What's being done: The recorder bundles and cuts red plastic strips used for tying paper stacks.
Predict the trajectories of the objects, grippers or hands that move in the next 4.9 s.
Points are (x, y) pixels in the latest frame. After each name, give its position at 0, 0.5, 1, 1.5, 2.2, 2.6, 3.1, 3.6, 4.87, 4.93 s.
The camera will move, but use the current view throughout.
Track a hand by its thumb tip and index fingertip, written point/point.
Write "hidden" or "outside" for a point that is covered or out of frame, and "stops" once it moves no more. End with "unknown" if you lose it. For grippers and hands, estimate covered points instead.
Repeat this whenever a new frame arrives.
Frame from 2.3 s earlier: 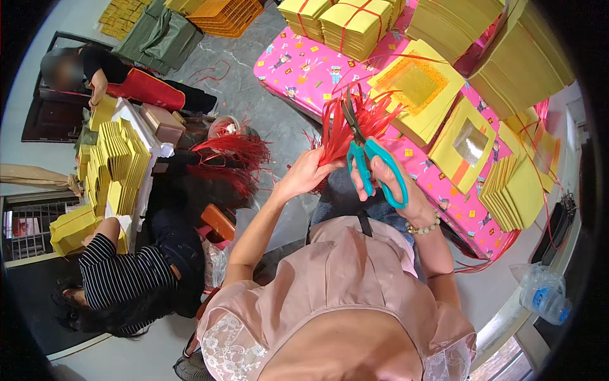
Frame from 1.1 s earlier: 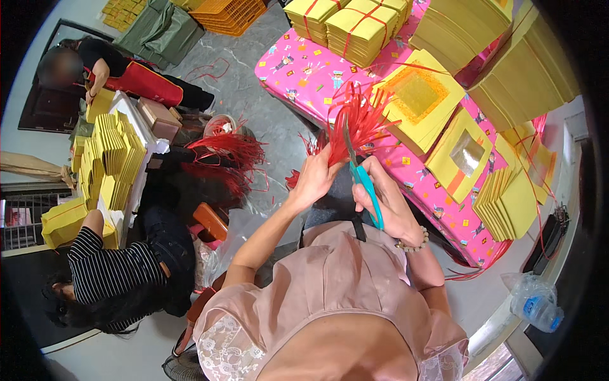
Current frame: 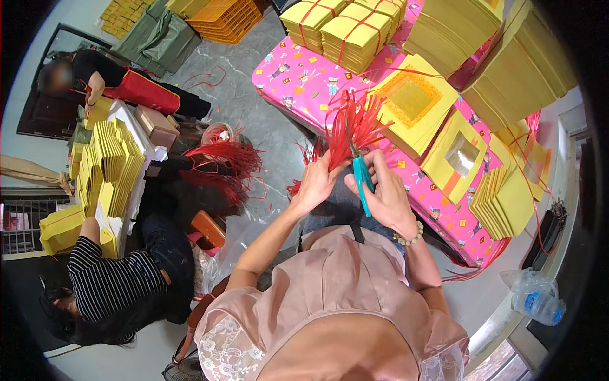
bundle of red plastic strips: (344, 139) (345, 139) (340, 141) (335, 148) (330, 155) (331, 155) (331, 157) (332, 158) (333, 164) (333, 164)
teal-handled scissors: (359, 166) (363, 158) (374, 165) (362, 171) (362, 171) (365, 170) (366, 170) (376, 166) (381, 173) (380, 173)
left hand: (345, 164)/(341, 154) (345, 167)/(341, 155) (341, 171)/(340, 158) (335, 176)/(334, 165) (328, 182)/(326, 176) (330, 182)/(327, 174) (331, 183)/(327, 176) (332, 186)/(327, 178) stops
right hand: (349, 179)/(367, 167) (352, 171)/(370, 162) (382, 175)/(369, 176) (362, 180)/(360, 181) (363, 180)/(361, 189) (365, 176)/(364, 186) (376, 173)/(361, 186) (390, 170)/(375, 183) (398, 171)/(377, 197) (399, 170)/(376, 198)

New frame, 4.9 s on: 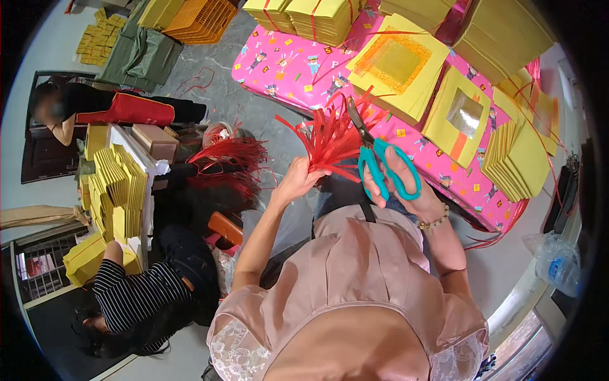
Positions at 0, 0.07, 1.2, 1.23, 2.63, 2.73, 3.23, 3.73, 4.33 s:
bundle of red plastic strips: (328, 145) (328, 145) (338, 143) (338, 143) (338, 149) (338, 150) (339, 150) (341, 150) (345, 152)
teal-handled scissors: (373, 150) (372, 150) (371, 185) (369, 184) (375, 171) (372, 173) (373, 162) stops
left hand: (329, 170)/(325, 158) (329, 171)/(325, 158) (338, 171)/(329, 159) (338, 172)/(329, 159) (339, 175)/(332, 159) (338, 175)/(332, 159) (340, 176)/(327, 166) stops
right hand: (391, 146)/(373, 176) (391, 144)/(373, 177) (379, 195)/(366, 195) (376, 193)/(365, 194) (384, 172)/(372, 186) (383, 172)/(373, 188) (386, 158)/(370, 182) (378, 163)/(373, 179) (384, 164)/(379, 182)

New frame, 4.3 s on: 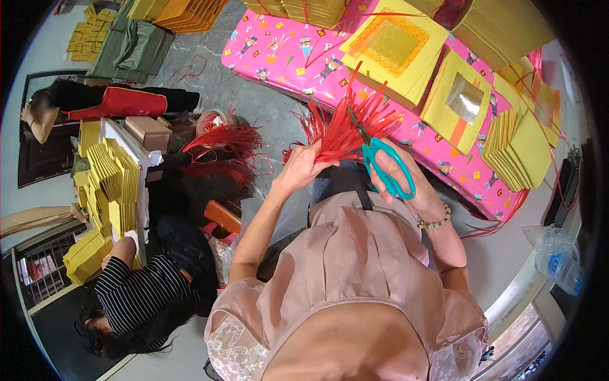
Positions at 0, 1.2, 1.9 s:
bundle of red plastic strips: (340, 136) (319, 118) (326, 123)
teal-handled scissors: (373, 150) (387, 150) (376, 154)
left hand: (338, 165)/(329, 148) (326, 152)/(328, 150) (317, 151)/(320, 156)
right hand: (381, 149)/(376, 168) (409, 160)/(380, 168) (388, 157)/(373, 170)

